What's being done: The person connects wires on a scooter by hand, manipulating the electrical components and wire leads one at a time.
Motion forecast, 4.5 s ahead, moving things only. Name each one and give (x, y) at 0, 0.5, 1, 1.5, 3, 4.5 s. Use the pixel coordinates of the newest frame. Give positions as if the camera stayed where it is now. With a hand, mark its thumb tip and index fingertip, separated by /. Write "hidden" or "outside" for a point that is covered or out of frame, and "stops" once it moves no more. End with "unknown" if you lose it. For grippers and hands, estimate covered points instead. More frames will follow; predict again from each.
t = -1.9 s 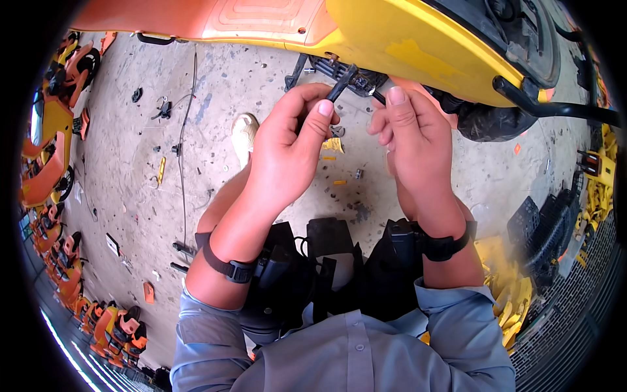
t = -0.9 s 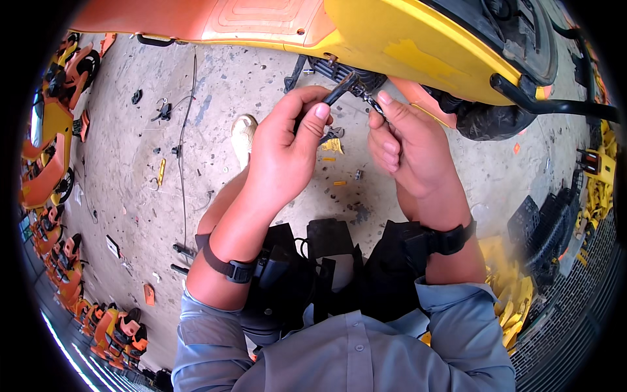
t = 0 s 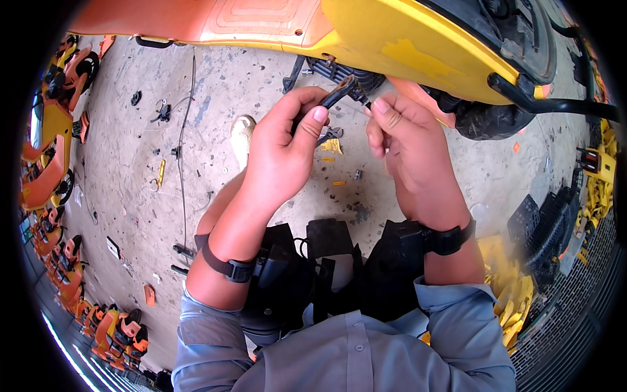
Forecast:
right hand: (373, 101)/(367, 114) (378, 93)/(368, 104) (369, 102)/(377, 94) (386, 92)/(386, 85) (366, 97)/(372, 88) (363, 99)/(365, 102)

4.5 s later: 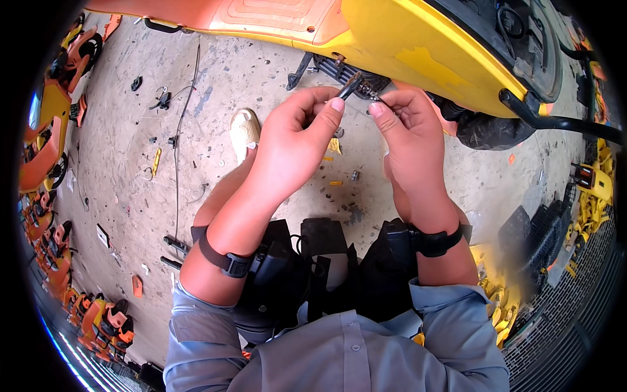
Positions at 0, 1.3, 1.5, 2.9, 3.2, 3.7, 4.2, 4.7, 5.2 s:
slim metal socket bit: (379, 100) (382, 96) (393, 100) (378, 96) (381, 94) (384, 99) (384, 93) (390, 103) (394, 104)
left hand: (340, 103)/(340, 104) (352, 110)/(345, 124) (353, 107)/(352, 134) (345, 108)/(336, 128) (349, 105)/(339, 129) (348, 108)/(340, 127) (351, 111)/(338, 121) (354, 119)/(340, 119) (354, 119)/(340, 114)
right hand: (377, 101)/(377, 104) (386, 101)/(384, 103) (381, 104)/(387, 99) (390, 91)/(376, 105) (387, 90)/(378, 103) (396, 86)/(380, 106) (382, 99)/(383, 94) (406, 88)/(394, 122) (407, 92)/(390, 110)

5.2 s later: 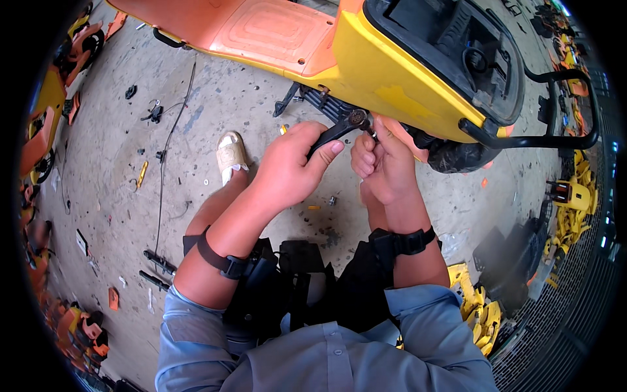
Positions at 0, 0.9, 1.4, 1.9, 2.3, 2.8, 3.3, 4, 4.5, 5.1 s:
black-handled wrench: (333, 132) (329, 130) (327, 127) (328, 130) (315, 122) (308, 110) (314, 114) (319, 119) (322, 125) (326, 131)
slim metal socket bit: (372, 133) (364, 128) (362, 125) (363, 131) (354, 129) (344, 114) (350, 118) (354, 123) (357, 129) (354, 135)
left hand: (339, 145)/(327, 141) (333, 142)/(320, 145) (332, 140)/(320, 143) (332, 144)/(319, 145) (319, 134)/(310, 141) (306, 118)/(310, 139) (311, 120)/(315, 143) (316, 125)/(319, 148) (317, 130)/(322, 153) (324, 137)/(322, 156)
right hand: (383, 123)/(368, 139) (376, 124)/(363, 131) (367, 127)/(355, 132) (364, 135)/(357, 135) (352, 140)/(350, 130) (349, 136)/(361, 115) (352, 132)/(364, 124) (353, 135)/(366, 123) (351, 135)/(360, 121) (363, 137)/(345, 149)

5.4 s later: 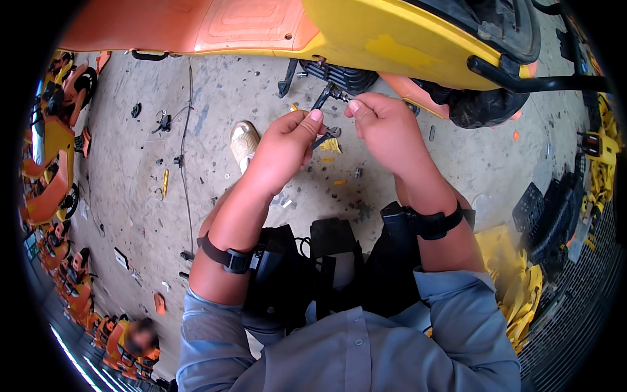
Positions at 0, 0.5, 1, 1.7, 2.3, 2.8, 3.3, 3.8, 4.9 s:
slim metal socket bit: (348, 99) (341, 96) (341, 96) (342, 97) (341, 99) (350, 102) (349, 101) (355, 106) (358, 109)
left hand: (317, 111)/(322, 135) (313, 109)/(319, 132) (311, 108)/(315, 132) (315, 110)/(318, 130) (310, 109)/(315, 125) (312, 109)/(316, 121) (316, 110)/(315, 122) (315, 111)/(315, 126) (327, 114)/(327, 136)
right hand: (350, 105)/(348, 114) (346, 102)/(344, 109) (348, 99)/(341, 112) (348, 100)/(343, 118) (349, 103)/(343, 118) (344, 100)/(350, 96) (344, 105)/(349, 101) (356, 93)/(342, 112) (352, 113)/(366, 109)

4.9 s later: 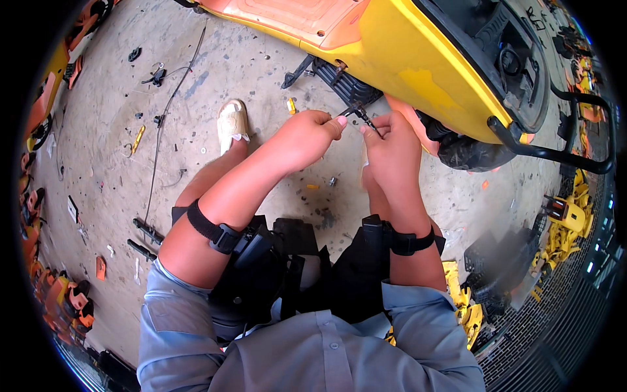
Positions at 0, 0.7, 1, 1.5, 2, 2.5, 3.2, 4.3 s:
black-handled wrench: (343, 115) (347, 111) (356, 115) (362, 120) (356, 114) (353, 111) stops
slim metal socket bit: (370, 123) (372, 107) (385, 112) (388, 117) (385, 114) stops
left hand: (346, 119)/(335, 139) (348, 114)/(349, 138) (353, 115)/(355, 140) (360, 124)/(365, 144) (355, 118)/(352, 138) (353, 114)/(347, 134) stops
right hand: (365, 126)/(377, 126) (376, 111)/(383, 112) (383, 110)/(390, 112) (383, 111)/(394, 117) (379, 106)/(384, 116) (380, 103)/(380, 119) (386, 107)/(380, 123) (378, 107)/(383, 109)

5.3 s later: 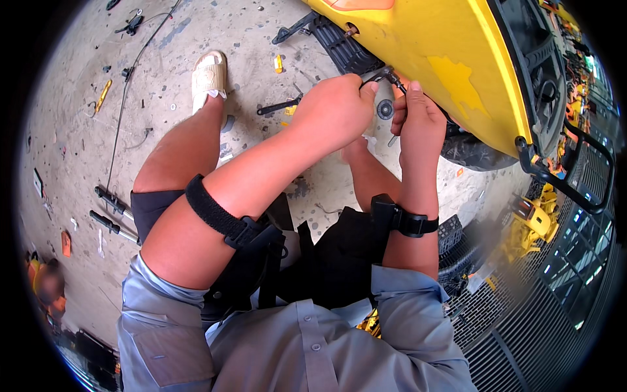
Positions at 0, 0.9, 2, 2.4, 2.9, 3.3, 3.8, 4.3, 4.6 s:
right hand: (405, 88)/(395, 99) (405, 84)/(393, 96) (411, 79)/(397, 90) (404, 80)/(398, 91) (409, 85)/(408, 82) (428, 82)/(410, 84) (421, 83)/(401, 94) (406, 86)/(406, 91) (412, 88)/(394, 105)

